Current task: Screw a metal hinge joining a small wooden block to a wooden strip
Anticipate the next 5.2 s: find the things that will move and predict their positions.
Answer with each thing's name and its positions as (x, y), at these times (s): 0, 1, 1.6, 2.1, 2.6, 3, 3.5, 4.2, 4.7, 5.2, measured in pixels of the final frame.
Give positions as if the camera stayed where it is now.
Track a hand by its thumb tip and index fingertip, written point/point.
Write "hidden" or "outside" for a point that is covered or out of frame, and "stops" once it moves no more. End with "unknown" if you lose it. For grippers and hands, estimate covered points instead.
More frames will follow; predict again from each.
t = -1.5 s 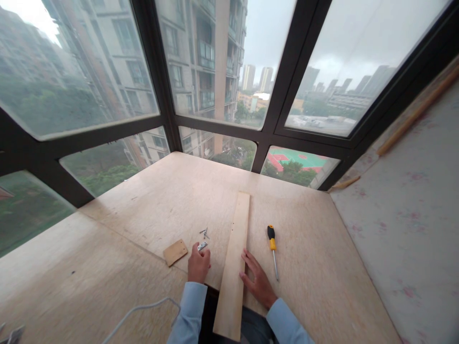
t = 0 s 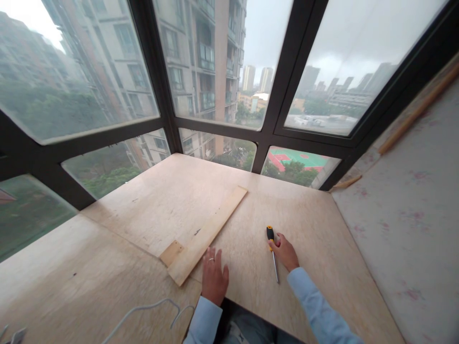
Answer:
yellow and black screwdriver: (273, 247) (192, 230) (189, 229) stops
left hand: (221, 265)/(220, 251) (192, 237)/(192, 238) (183, 236)/(184, 235) (190, 234)/(188, 231) (259, 260)/(263, 263) (267, 267)/(275, 268) (282, 269)/(287, 271) (277, 262)/(280, 263) (280, 269)/(283, 270) (279, 269)/(283, 270)
right hand: (270, 240)/(273, 234) (253, 252)/(252, 248) (268, 260)/(267, 257) (271, 263)/(268, 260) (317, 273)/(314, 281) (330, 275)/(325, 279) (332, 277)/(325, 281) (329, 275)/(322, 278) (328, 276)/(321, 279) (333, 276)/(321, 272)

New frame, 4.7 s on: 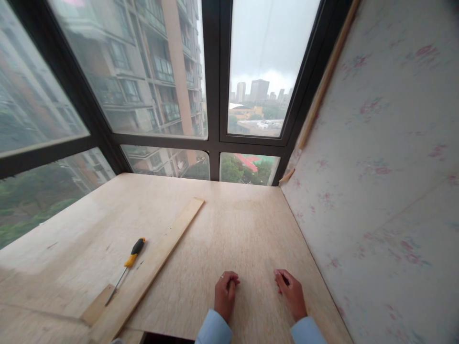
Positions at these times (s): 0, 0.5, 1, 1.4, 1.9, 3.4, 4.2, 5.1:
long wooden strip: (154, 263) (154, 263) (154, 263) (154, 263) (154, 263) (161, 255) (165, 253) (247, 258)
left hand: (233, 280)/(237, 280) (233, 281)/(237, 280) (232, 283)/(237, 284) (232, 283)/(237, 284) (232, 283)/(237, 284) (169, 253)/(154, 245) (170, 255)/(153, 247) (254, 257)/(234, 251)
right hand: (275, 272)/(273, 277) (279, 271)/(274, 268) (273, 276)/(274, 285) (274, 275)/(274, 282) (277, 274)/(272, 275) (282, 272)/(277, 265) (281, 275)/(275, 269) (272, 258)/(263, 250)

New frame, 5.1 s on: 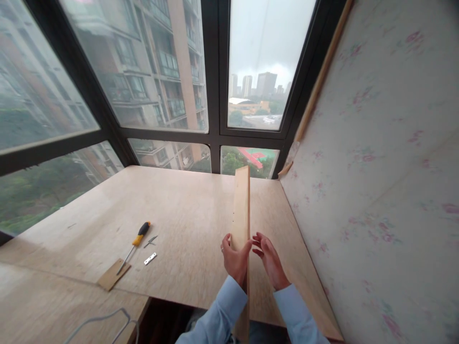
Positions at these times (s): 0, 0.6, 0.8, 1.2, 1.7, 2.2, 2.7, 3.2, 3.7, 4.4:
long wooden strip: (241, 241) (280, 251) (286, 256) (290, 257) (286, 248) stops
small metal hinge: (150, 258) (150, 258) (150, 258) (150, 258) (150, 258) (150, 258) (154, 257) (155, 258) (155, 258) (187, 243)
left hand: (247, 240)/(229, 235) (274, 275)/(260, 255) (262, 274)/(258, 261) (249, 267)/(247, 261) (221, 255)/(219, 254) (152, 260)/(155, 259) (149, 264)/(154, 259) (152, 264)/(154, 258) (153, 263)/(156, 262) (187, 244)/(186, 246)
right hand: (263, 240)/(256, 234) (282, 238)/(277, 233) (290, 240)/(283, 237) (293, 240)/(287, 238) (284, 243)/(283, 244) (246, 251)/(246, 257) (246, 249)/(246, 243) (245, 249)/(246, 247) (244, 250)/(244, 249) (245, 252)/(244, 253)

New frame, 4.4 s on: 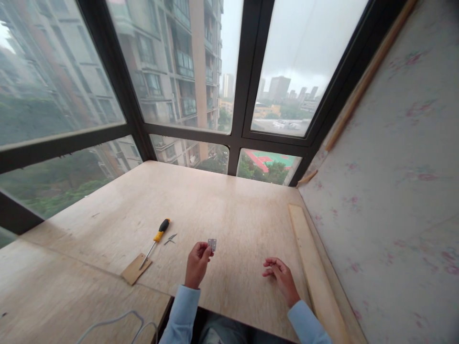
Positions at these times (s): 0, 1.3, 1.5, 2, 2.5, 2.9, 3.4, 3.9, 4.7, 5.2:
long wooden strip: (308, 262) (308, 262) (308, 262) (308, 262) (308, 262) (307, 259) (295, 263) stops
small metal hinge: (212, 245) (279, 260) (277, 260) (278, 263) (268, 262) (267, 263) (269, 266) (282, 265) (289, 266) (289, 267)
left hand: (213, 246)/(209, 248) (284, 264)/(279, 268) (281, 264)/(274, 265) (284, 269)/(282, 268) (275, 264)/(271, 270) (275, 268)/(270, 271) (277, 274)/(270, 273) (289, 272)/(282, 270) (296, 273)/(290, 271) (295, 276)/(289, 273)
right hand: (269, 261)/(267, 261) (282, 259)/(275, 256) (282, 259)/(276, 257) (281, 261)/(275, 258) (301, 255)/(298, 249) (303, 269)/(313, 256) (289, 279)/(298, 263) (285, 266)/(280, 256) (289, 268)/(285, 264) (289, 271)/(288, 268)

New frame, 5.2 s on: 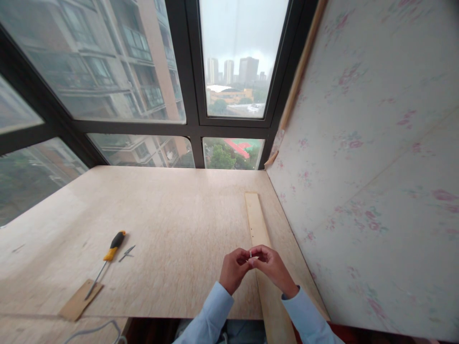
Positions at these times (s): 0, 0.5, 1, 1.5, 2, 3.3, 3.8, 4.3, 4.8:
small metal hinge: (250, 255) (250, 254) (244, 247) (248, 234) stops
left hand: (256, 262)/(252, 260) (255, 258)/(249, 263) (248, 251)/(246, 257) (247, 236)/(248, 241) (249, 235)/(250, 240) (252, 235)/(248, 234) stops
right hand: (249, 259)/(250, 255) (253, 252)/(253, 255) (260, 249)/(261, 254) (254, 260)/(265, 241) unknown

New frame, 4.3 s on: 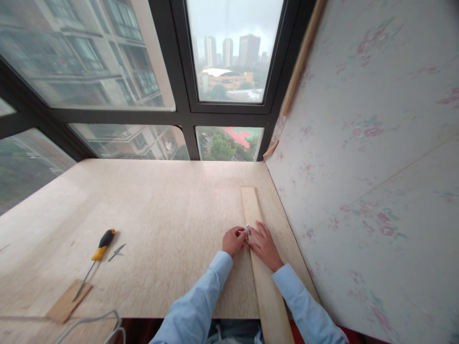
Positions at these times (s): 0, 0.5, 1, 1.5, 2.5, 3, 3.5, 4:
small metal screw: hidden hidden hidden hidden hidden hidden (122, 260) (152, 247)
left hand: (246, 231)/(246, 231) (245, 232)/(246, 232) (246, 232)/(246, 232) (245, 233)/(246, 232) (218, 256)/(218, 263) (200, 277)/(202, 277) (196, 271)/(200, 262) (200, 272)/(200, 278)

